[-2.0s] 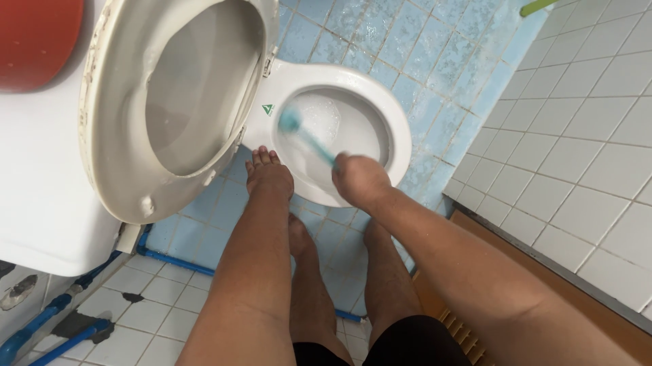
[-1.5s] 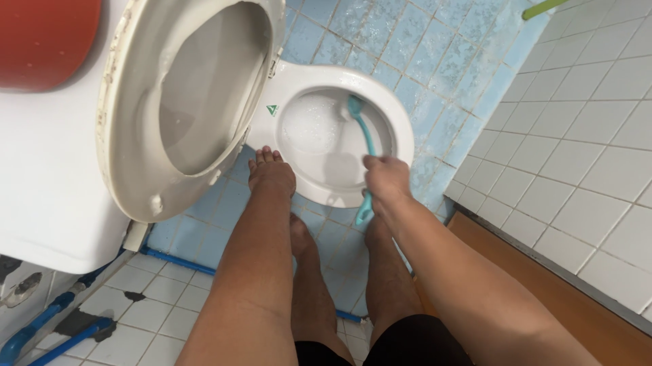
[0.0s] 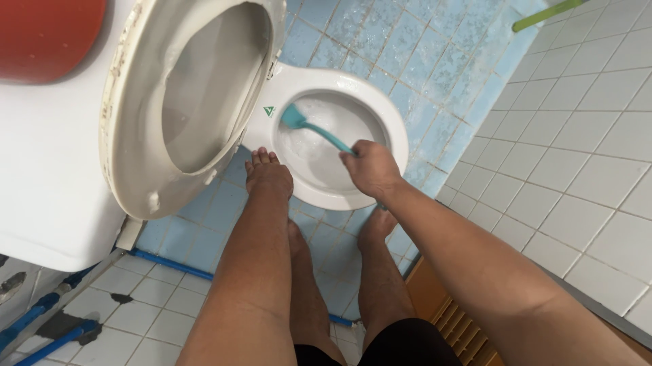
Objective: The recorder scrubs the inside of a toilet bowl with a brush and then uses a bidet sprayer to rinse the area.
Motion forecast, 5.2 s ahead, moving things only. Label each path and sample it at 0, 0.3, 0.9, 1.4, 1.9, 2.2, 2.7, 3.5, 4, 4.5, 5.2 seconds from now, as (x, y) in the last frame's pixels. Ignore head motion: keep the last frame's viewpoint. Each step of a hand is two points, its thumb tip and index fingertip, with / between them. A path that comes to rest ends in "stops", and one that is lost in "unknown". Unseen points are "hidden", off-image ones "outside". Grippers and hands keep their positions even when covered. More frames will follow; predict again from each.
teal toilet brush: (338, 144) (373, 152) (337, 131) (322, 165) (367, 183) (355, 199) (405, 192) (390, 212) (338, 150) (356, 155) (336, 191)
left hand: (278, 179)/(270, 154) (276, 183)/(269, 152) (280, 176)/(271, 153) (279, 189)/(272, 154) (281, 177)/(273, 154) (286, 176)/(278, 155) (293, 186)/(279, 156) (291, 185)/(282, 161) (287, 186)/(279, 163) (288, 181)/(280, 168) (283, 177)/(275, 164)
right hand: (344, 156)/(352, 163) (371, 161)/(367, 170) (339, 144)/(347, 152) (340, 168)/(330, 176) (387, 190)/(377, 185) (363, 203)/(369, 211) (408, 207)/(397, 213) (401, 214)/(387, 222) (340, 164)/(342, 174) (358, 161)/(351, 172) (347, 196)/(353, 203)

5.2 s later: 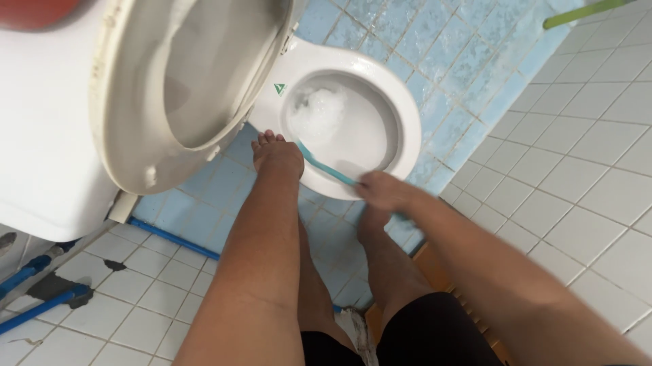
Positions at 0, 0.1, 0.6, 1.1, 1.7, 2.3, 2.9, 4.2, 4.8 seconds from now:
teal toilet brush: (344, 179) (360, 171) (328, 159) (378, 114) (379, 111) (343, 128) (398, 182) outside outside
left hand: (290, 158)/(283, 143) (289, 158)/(281, 140) (289, 153)/(279, 138) (297, 164)/(284, 141) (295, 171)/(283, 141) (295, 165)/(286, 142) (299, 184)/(287, 168) (98, 247)/(116, 242) outside/(2, 243)
right hand: (355, 184)/(360, 193) (368, 181)/(375, 186) (337, 158)/(338, 154) (404, 131)/(385, 107) (401, 133)/(378, 107) (352, 139)/(348, 129) (414, 192)/(409, 174) (130, 187)/(130, 191) (2, 207)/(32, 208)

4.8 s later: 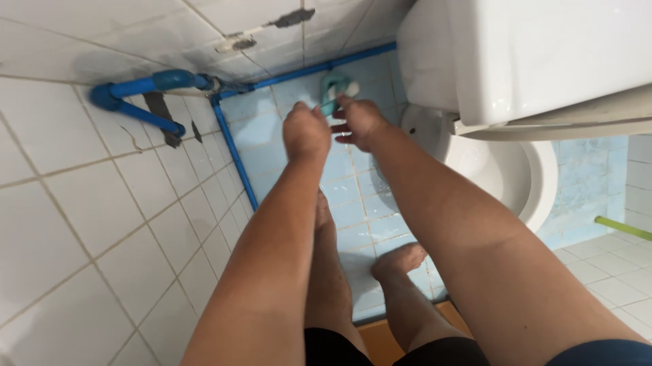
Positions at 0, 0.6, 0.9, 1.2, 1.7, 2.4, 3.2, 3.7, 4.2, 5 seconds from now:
teal toilet brush: (328, 105) (220, 140) (222, 135) (442, 17) stops
teal brush holder: (337, 87) (236, 117) (237, 121) (314, 7) stops
left hand: (318, 108)/(312, 115) (227, 141)/(223, 149) (225, 132)/(221, 136) (224, 128)/(219, 149) (357, 144)/(350, 146) unknown
right hand: (340, 93)/(333, 105) (289, 129)/(287, 131) (293, 135)/(293, 136) (302, 143)/(301, 143) (427, 164)/(410, 154) unknown

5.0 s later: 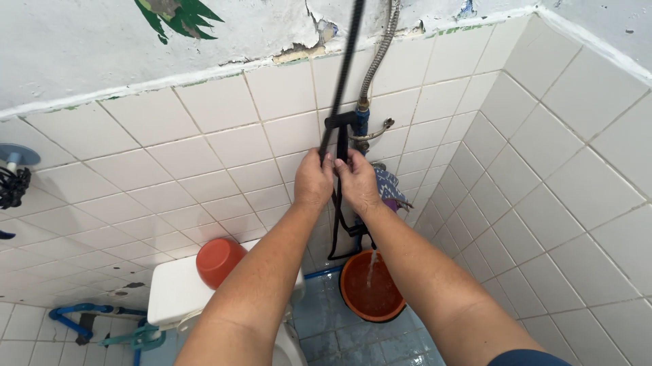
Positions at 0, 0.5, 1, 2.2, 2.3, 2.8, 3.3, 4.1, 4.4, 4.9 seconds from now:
black bidet sprayer: (342, 138) (313, 212) (105, 321) (188, 339) (242, 317) (359, 315) (380, 313) (325, 330) outside outside
left hand: (331, 154)/(326, 155) (286, 179)/(295, 191) (22, 305)/(56, 307) (117, 335)/(120, 345) (178, 323)/(183, 330) (318, 292)/(318, 295) (332, 284)/(332, 289) (299, 309)/(305, 318) (151, 357)/outside outside
right hand: (337, 163)/(337, 154) (311, 235)/(312, 217) (54, 344)/(57, 355) (138, 354)/(132, 361) (207, 325)/(198, 331) (352, 305)/(342, 313) (378, 302)/(368, 310) (327, 310)/(316, 335) (203, 357)/outside outside

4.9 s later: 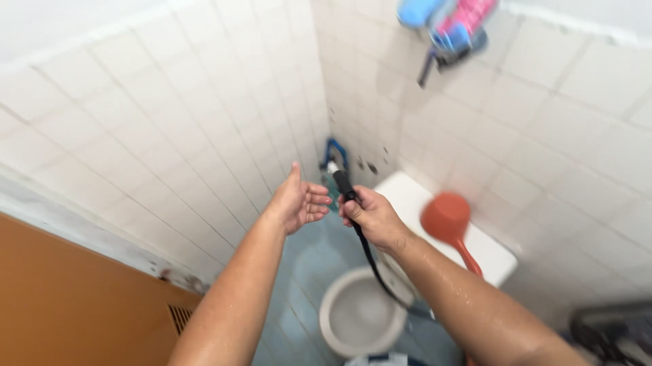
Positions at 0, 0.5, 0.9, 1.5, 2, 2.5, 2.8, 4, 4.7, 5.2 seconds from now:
black bidet sprayer: (347, 191) (338, 175) (331, 195) (417, 325) (476, 335) (475, 333) (443, 309) (304, 139) (223, 153) (215, 180)
left hand: (298, 165)/(324, 195) (284, 183)/(299, 195) (324, 192)/(339, 191) (423, 322)/(414, 333) (489, 330)/(482, 347) (485, 320)/(482, 338) (445, 285)/(447, 298) (271, 177)/(282, 182) (192, 162)/(205, 158) (171, 220)/(181, 216)
right hand: (343, 206)/(337, 206) (336, 186)/(329, 184) (328, 212)/(324, 204) (433, 345)/(426, 339) (513, 361)/(529, 352) (494, 352)/(505, 339) (447, 316)/(436, 308) (305, 146)/(297, 147) (224, 158)/(221, 166) (215, 181)/(218, 195)

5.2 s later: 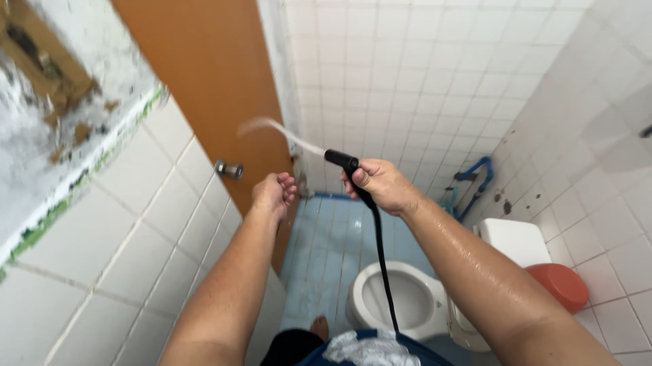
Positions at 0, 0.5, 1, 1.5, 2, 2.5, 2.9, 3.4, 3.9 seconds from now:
black bidet sprayer: (351, 172) (327, 197) (296, 201) (285, 197) (286, 199) (305, 180) (324, 186) (372, 73) (446, 18)
left hand: (278, 176)/(287, 177) (247, 218)/(254, 216) (226, 186)/(232, 189) (236, 153)/(241, 159) (241, 157)/(245, 163) (241, 159)/(246, 163) (265, 148)/(271, 152) (301, 81)/(307, 82) (312, 33)/(320, 34)
right hand: (355, 175)/(344, 185) (325, 199)/(322, 209) (294, 200)/(294, 210) (284, 194)/(285, 206) (283, 196)/(285, 208) (302, 182)/(301, 193) (323, 184)/(321, 196) (372, 70)/(358, 82) (449, 13)/(426, 31)

